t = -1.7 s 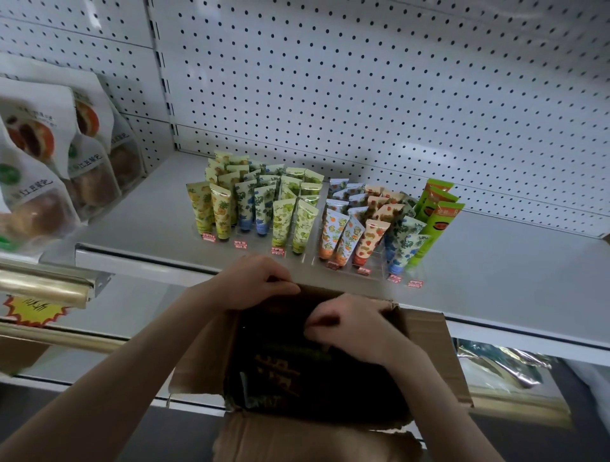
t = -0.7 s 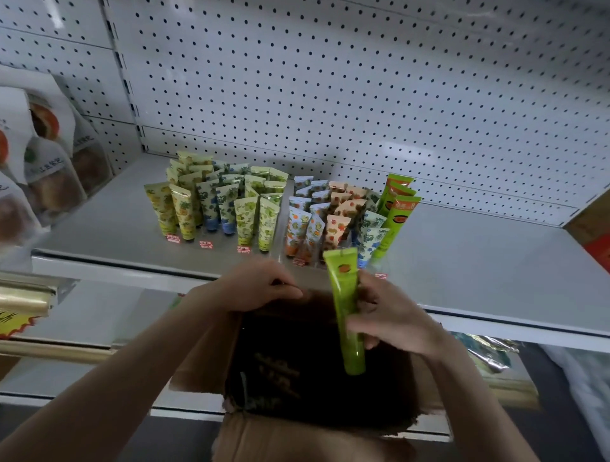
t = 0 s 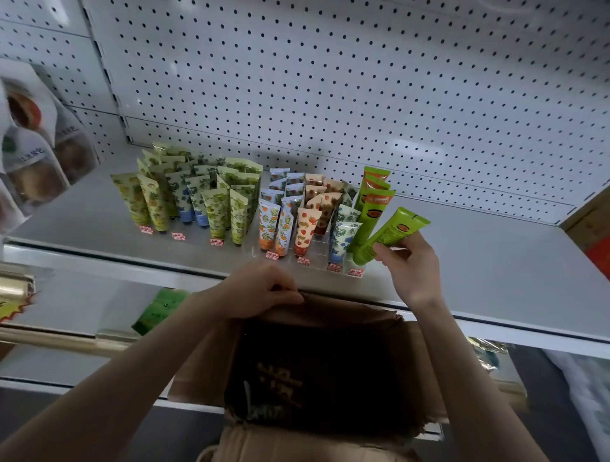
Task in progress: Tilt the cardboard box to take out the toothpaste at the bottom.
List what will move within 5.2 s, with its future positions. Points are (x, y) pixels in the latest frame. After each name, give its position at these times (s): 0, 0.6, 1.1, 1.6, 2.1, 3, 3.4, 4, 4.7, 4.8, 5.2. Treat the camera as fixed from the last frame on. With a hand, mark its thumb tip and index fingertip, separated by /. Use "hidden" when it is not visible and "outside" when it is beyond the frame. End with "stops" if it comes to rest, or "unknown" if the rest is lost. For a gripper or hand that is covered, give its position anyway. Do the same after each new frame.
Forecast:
open cardboard box: (322, 376) (319, 367) (320, 371) (323, 372) (324, 371) (334, 368) stops
large bright green tube: (389, 235) (370, 234) (369, 233) (366, 234) (369, 233) (373, 234) (371, 233) (373, 234) (372, 234) (372, 234) (364, 233)
right hand: (375, 244)/(383, 238) (360, 239)/(369, 233) (362, 231)/(372, 230) (380, 212)/(389, 207) (390, 211)/(386, 192) (387, 216)/(377, 198) (387, 217)/(378, 201) (373, 213)/(376, 201) (380, 203)/(379, 193) (382, 203)/(382, 190) (363, 255)/(366, 247)

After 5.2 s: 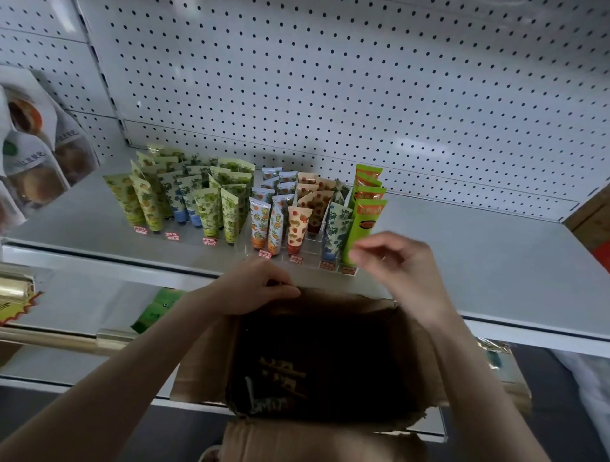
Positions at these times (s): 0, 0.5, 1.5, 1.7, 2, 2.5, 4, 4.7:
open cardboard box: (322, 370) (328, 384) (298, 370) (294, 365) (290, 360) (281, 351) (282, 350) (312, 372)
peach tube with red fruit print: (281, 367) (291, 340) (319, 268) (326, 251) (324, 219) (316, 213) (316, 222) (309, 207)
left hand: (299, 288)/(294, 295) (302, 299)/(299, 304) (273, 290)/(271, 296) (271, 286)/(268, 292) (267, 280)/(264, 287) (262, 274)/(262, 281) (263, 274)/(262, 278) (289, 288)/(280, 298)
right hand: (350, 252)/(351, 244) (282, 354)/(276, 344) (321, 260)/(323, 254) (325, 236)/(336, 227) (329, 209)/(331, 191) (327, 192)/(320, 190) (331, 198)/(321, 194) (266, 342)/(265, 337)

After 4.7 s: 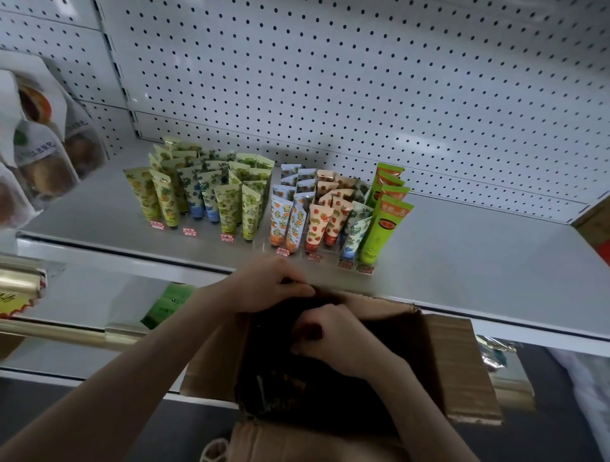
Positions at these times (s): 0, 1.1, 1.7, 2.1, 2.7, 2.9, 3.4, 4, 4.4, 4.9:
open cardboard box: (338, 371) (318, 371) (314, 361) (313, 356) (310, 355) (311, 357) (312, 360) (317, 368) (331, 382) (310, 380)
peach tube with red fruit print: hidden (351, 257) (340, 227) stops
light blue tube with orange print: hidden (287, 381) (287, 381) (287, 381) (287, 381) (287, 381) (287, 381) (287, 381) (287, 381) (269, 392)
left hand: (314, 287)/(305, 297) (297, 290)/(292, 296) (292, 284)/(289, 290) (288, 282)/(286, 288) (286, 282)/(285, 287) (287, 281)/(286, 287) (289, 285)/(286, 290) (293, 288)/(290, 295) (305, 299)/(303, 305) (281, 300)/(280, 303)
right hand: (292, 341)/(290, 335) (347, 267)/(352, 247) (338, 215)/(345, 204) (339, 214)/(339, 213) (339, 207)/(337, 211) (343, 207)/(339, 205) (345, 204)/(344, 203) (317, 270)/(316, 273) (313, 365)/(301, 352) (276, 365)/(271, 348)

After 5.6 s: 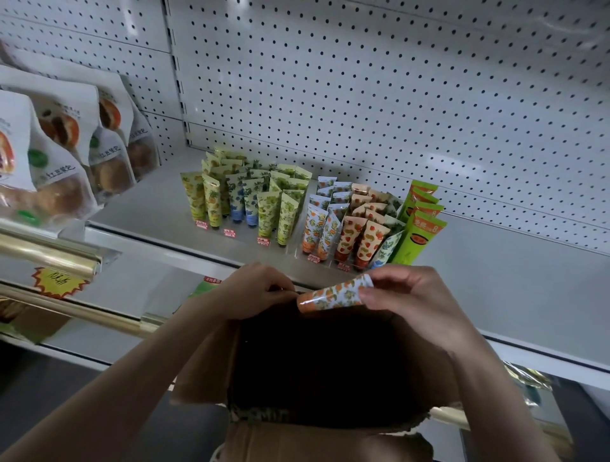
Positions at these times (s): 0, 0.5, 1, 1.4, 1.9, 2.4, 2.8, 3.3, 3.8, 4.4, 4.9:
open cardboard box: (326, 373) (344, 383) (363, 410) (338, 369) (294, 339) (289, 343) (290, 354) (298, 358) (302, 352) (308, 351) (310, 351)
light blue tube with orange print: (335, 295) (351, 318) (340, 377) (319, 337) (281, 305) (273, 326) (280, 344) hidden hidden (275, 345) (275, 345)
light blue tube with orange print: (261, 414) (261, 414) (261, 414) (261, 414) (261, 414) (261, 414) (261, 414) (261, 414) (292, 331) (319, 311) (327, 300)
left hand: (297, 293)/(298, 297) (312, 299)/(310, 303) (328, 320)/(321, 323) (310, 291)/(305, 297) (278, 264)/(273, 274) (282, 265)/(264, 274) (278, 271)/(274, 280) (287, 275)/(286, 282) (285, 273)/(281, 280) (292, 270)/(287, 277) (293, 271)/(287, 279)
right hand: (357, 296)/(353, 283) (372, 301)/(371, 297) (348, 354)/(342, 354) (325, 320)/(320, 319) (293, 284)/(293, 288) (288, 313)/(286, 311) (304, 323)/(303, 317) (244, 354)/(242, 344) (274, 316)/(267, 299) (298, 284)/(304, 277) (303, 280)/(307, 272)

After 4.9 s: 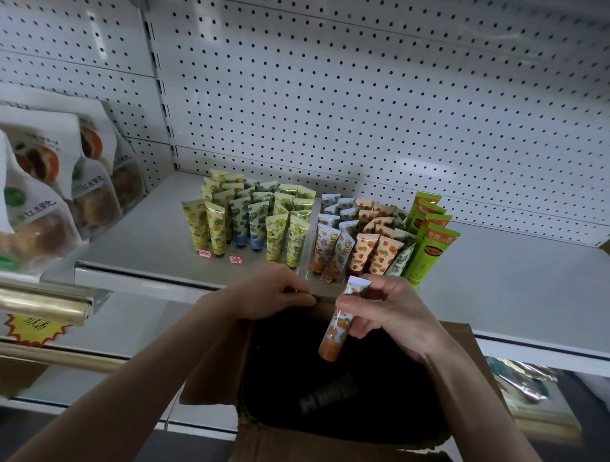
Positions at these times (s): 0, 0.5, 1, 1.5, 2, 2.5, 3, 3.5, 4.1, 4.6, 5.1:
open cardboard box: (343, 381) (344, 380) (345, 377) (341, 374) (343, 373) (346, 375) (350, 378) (376, 385) (484, 387) (504, 330) (495, 302)
light blue tube with orange print: (343, 319) (342, 324) (352, 320) (351, 325) (358, 324) (362, 323) (365, 323) (392, 325) (506, 328) (539, 272) (533, 278)
left hand: (314, 296)/(307, 305) (317, 295)/(305, 304) (317, 295)/(305, 304) (314, 289)/(301, 303) (315, 292)/(307, 303) (318, 295)/(313, 303) (323, 298)/(316, 307) (353, 299)/(330, 307) (492, 322)/(476, 317) (519, 267)/(502, 276) (504, 253)/(493, 270)
right hand: (337, 309)/(336, 299) (339, 298)/(340, 308) (351, 295)/(349, 301) (350, 296)/(342, 285) (353, 299)/(358, 310) (361, 300)/(379, 321) (364, 300)/(393, 321) (398, 304)/(401, 316) (543, 314)/(544, 328) (575, 252)/(575, 263) (545, 267)/(552, 281)

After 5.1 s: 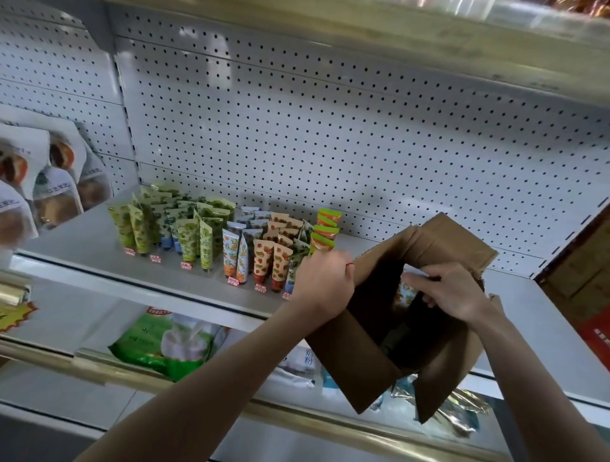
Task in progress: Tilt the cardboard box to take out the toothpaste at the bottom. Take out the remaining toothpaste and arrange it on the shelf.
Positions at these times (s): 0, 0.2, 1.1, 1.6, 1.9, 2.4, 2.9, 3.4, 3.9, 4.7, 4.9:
open cardboard box: (405, 319) (407, 316) (415, 320) (434, 311) (438, 303) (443, 295) stops
light blue tube with orange print: (407, 289) (401, 288) (409, 291) (431, 282) (434, 278) (412, 267) (418, 276) hidden hidden hidden hidden
left hand: (350, 256)/(344, 271) (350, 253)/(345, 268) (355, 271)/(374, 250) (383, 258)/(407, 235) (388, 244)/(405, 236) (396, 238)/(403, 225) (367, 229)/(373, 212) (222, 205)/(223, 190) (131, 190)/(138, 184) (167, 206)/(172, 199) (173, 208)/(177, 201)
right hand: (400, 274)/(406, 287) (392, 279)/(397, 292) (401, 286)/(406, 292) (430, 279)/(432, 283) (429, 275)/(429, 277) (407, 262)/(413, 268) (402, 242)/(400, 242) (291, 196)/(292, 193) (176, 202)/(182, 195) (176, 221)/(179, 215) (179, 221)/(183, 212)

